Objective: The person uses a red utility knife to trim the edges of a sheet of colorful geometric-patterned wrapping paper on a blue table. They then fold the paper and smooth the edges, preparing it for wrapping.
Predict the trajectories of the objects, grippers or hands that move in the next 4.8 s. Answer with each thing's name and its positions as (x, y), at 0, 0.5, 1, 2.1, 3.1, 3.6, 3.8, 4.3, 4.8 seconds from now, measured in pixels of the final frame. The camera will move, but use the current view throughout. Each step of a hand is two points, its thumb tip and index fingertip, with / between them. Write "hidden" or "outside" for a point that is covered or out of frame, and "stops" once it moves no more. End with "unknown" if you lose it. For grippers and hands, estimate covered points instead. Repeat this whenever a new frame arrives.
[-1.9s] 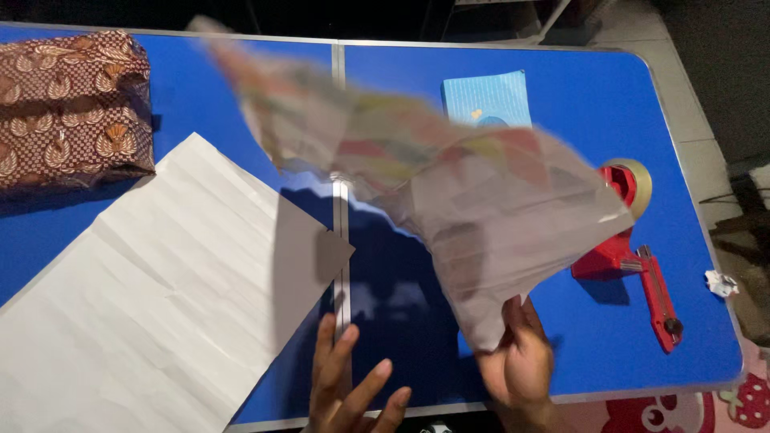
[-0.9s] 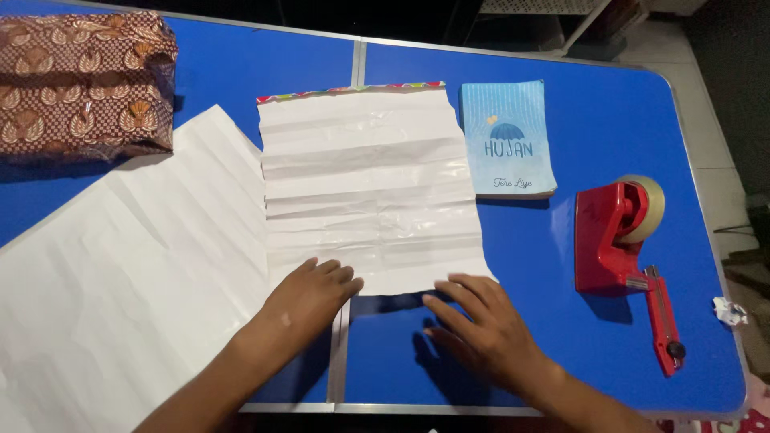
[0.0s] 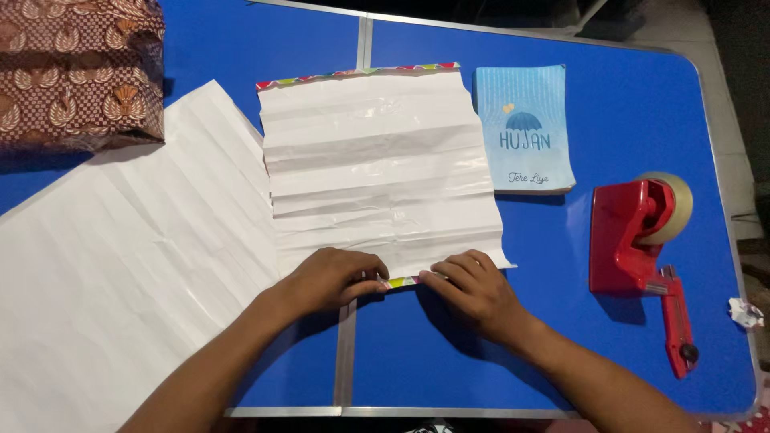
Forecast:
geometric-patterned wrapping paper sheet with white back: (380, 178) (390, 171) (389, 171) (389, 168) (388, 167) (387, 169) (388, 168) (385, 176) (389, 193)
left hand: (386, 290)/(383, 278) (371, 298)/(382, 282) (375, 294)/(397, 270) (388, 326)/(399, 283) (367, 320)/(323, 274) (400, 315)/(382, 268) (395, 323)/(362, 273) (360, 331)/(333, 293) (354, 359)/(338, 322)
right hand: (443, 293)/(423, 268) (445, 293)/(426, 267) (435, 291)/(430, 264) (407, 327)/(404, 268) (412, 324)/(402, 273) (414, 322)/(402, 273) (422, 325)/(416, 268) (477, 319)/(497, 260) (407, 361)/(424, 301)

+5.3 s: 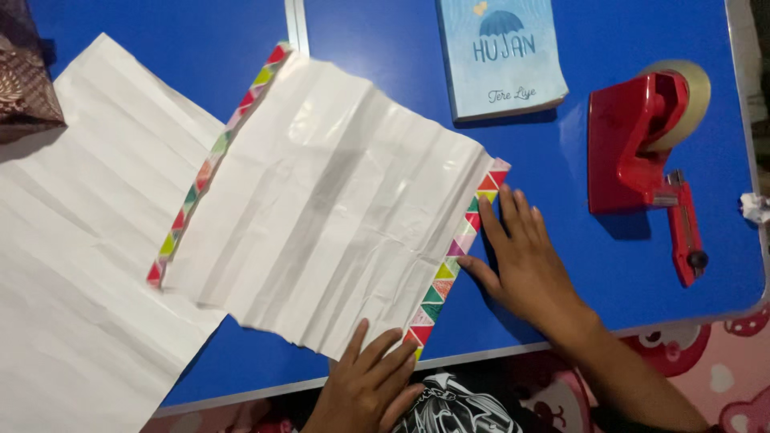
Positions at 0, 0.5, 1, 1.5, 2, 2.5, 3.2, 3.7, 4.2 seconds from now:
geometric-patterned wrapping paper sheet with white back: (331, 210) (270, 257) (267, 248) (267, 250) (261, 246) (269, 248) (263, 248) (261, 236) (254, 231)
left hand: (420, 391)/(412, 362) (417, 343)/(405, 303) (426, 312)/(404, 263) (431, 314)/(406, 258) (433, 310)/(411, 253) (440, 312)/(417, 256) (371, 180)/(370, 132) (384, 176)/(364, 118) (387, 181)/(377, 125)
right hand: (461, 262)/(486, 198) (409, 211)/(404, 149) (394, 196)/(386, 147) (389, 197)/(383, 146) (389, 196)/(381, 145) (394, 214)/(381, 160) (389, 213)/(376, 158) (411, 279)/(402, 214) (418, 280)/(399, 218)

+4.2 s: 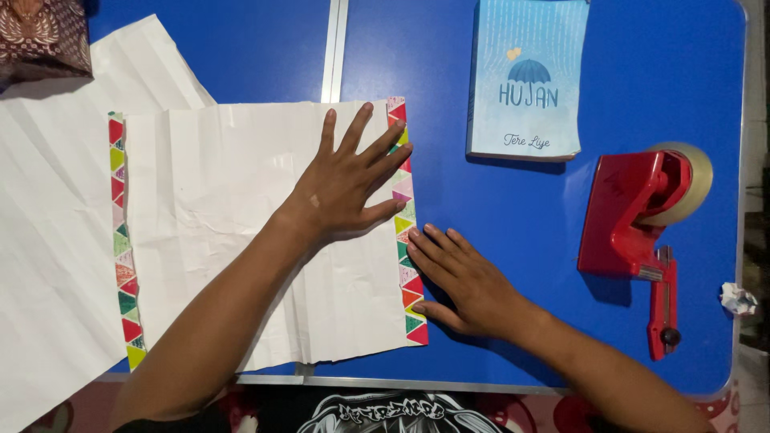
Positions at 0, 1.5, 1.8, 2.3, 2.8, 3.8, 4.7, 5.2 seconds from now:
geometric-patterned wrapping paper sheet with white back: (263, 231) (269, 232) (269, 231) (275, 240) (269, 235) (268, 231) (274, 239) (280, 243)
left hand: (408, 205)/(408, 146) (404, 197)/(395, 131) (395, 179)/(396, 129) (405, 166)/(414, 118) (419, 188)/(413, 138) (420, 191)/(416, 137) (404, 156)/(403, 124) (399, 143)/(403, 130)
right hand: (419, 309)/(412, 244) (418, 324)/(419, 250) (419, 323)/(406, 268) (415, 350)/(410, 271) (411, 346)/(409, 269) (432, 326)/(418, 273) (427, 293)/(420, 240) (409, 208)/(409, 156)

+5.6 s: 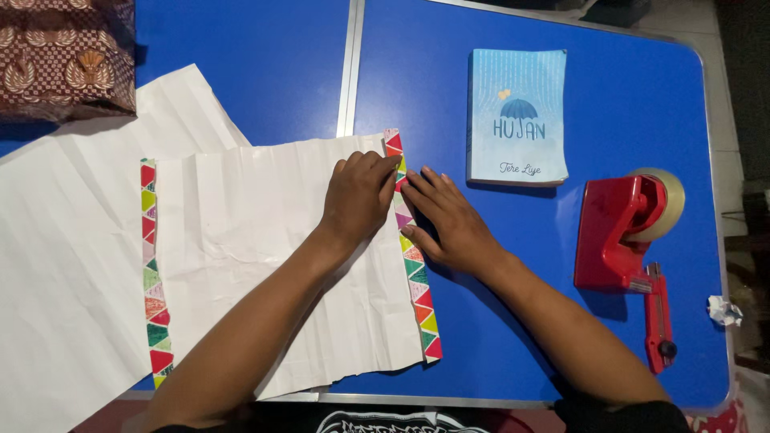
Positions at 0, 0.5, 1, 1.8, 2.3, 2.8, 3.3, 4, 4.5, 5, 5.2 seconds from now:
geometric-patterned wrapping paper sheet with white back: (283, 262) (284, 260) (282, 258) (281, 260) (283, 258) (282, 259) (284, 260) (281, 250) (360, 233) (364, 211) (365, 217)
left hand: (394, 176)/(397, 161) (394, 175)/(393, 151) (401, 186)/(407, 155) (390, 175)/(388, 133) (394, 175)/(388, 134) (396, 175)/(401, 152) (399, 189)/(406, 154) (434, 255)/(447, 200) (374, 323)/(356, 300) (302, 376)/(340, 331) (297, 368)/(314, 330)
right hand: (404, 232)/(404, 186) (407, 229)/(404, 186) (406, 229)/(405, 186) (402, 236)/(403, 194) (404, 231)/(404, 190) (400, 232)/(402, 192) (402, 248)/(404, 198) (383, 421)/(372, 364) (370, 398)/(374, 362) (443, 344)/(442, 303) (474, 331)/(465, 310)

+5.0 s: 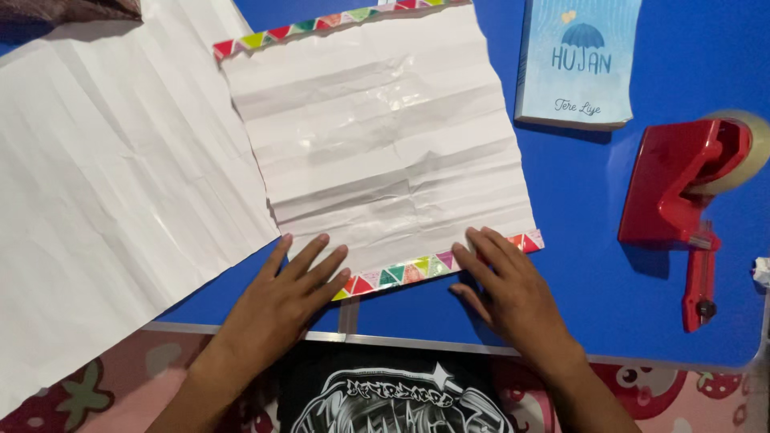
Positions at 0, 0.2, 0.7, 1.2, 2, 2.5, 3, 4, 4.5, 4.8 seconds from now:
geometric-patterned wrapping paper sheet with white back: (379, 144) (380, 151) (377, 155) (362, 160) (389, 155) (399, 158) (396, 157) (395, 156) (399, 161) (395, 162)
left hand: (309, 312)/(349, 271) (304, 305)/(322, 268) (340, 336)/(339, 301) (301, 345)/(272, 313) (319, 310)/(299, 269) (314, 314)/(302, 282) (308, 308)/(303, 296) (293, 304)/(294, 287) (294, 297)/(284, 285) (291, 304)/(279, 282)
right hand: (456, 290)/(458, 248) (489, 279)/(481, 256) (455, 309)/(456, 269) (466, 328)/(494, 278) (406, 314)/(397, 268) (337, 304)/(343, 291) (335, 303)/(344, 293) (328, 369)/(313, 298) (379, 361)/(401, 286) (438, 342)/(482, 279)

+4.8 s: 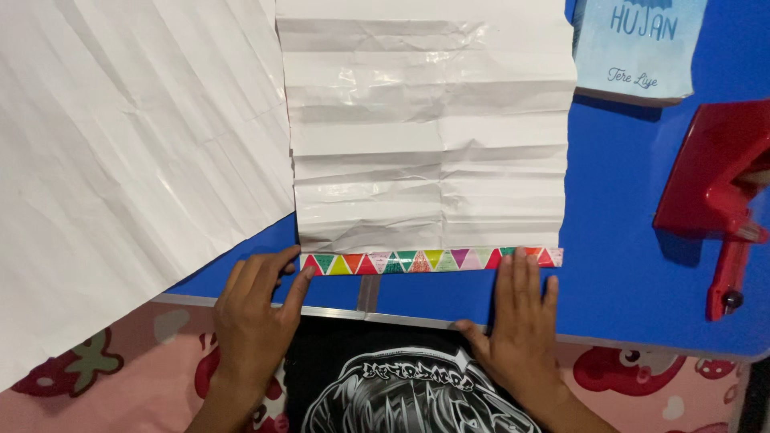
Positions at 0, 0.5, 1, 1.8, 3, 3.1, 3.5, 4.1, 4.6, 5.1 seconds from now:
left hand: (309, 273)/(297, 249) (319, 285)/(313, 258) (327, 280)/(319, 272) (319, 275)/(312, 264) (324, 286)/(306, 284) (341, 292)/(308, 286) (351, 285)/(307, 280) (308, 287)/(295, 281) (377, 322)/(344, 270) (347, 314)/(335, 283)
right hand: (457, 319)/(510, 259) (485, 288)/(546, 239) (435, 301)/(450, 252) (387, 329)/(375, 283) (370, 335)/(368, 278) (369, 336)/(367, 279) (370, 333)/(367, 278) (370, 338)/(367, 281) (450, 300)/(484, 240) (425, 318)/(441, 250)

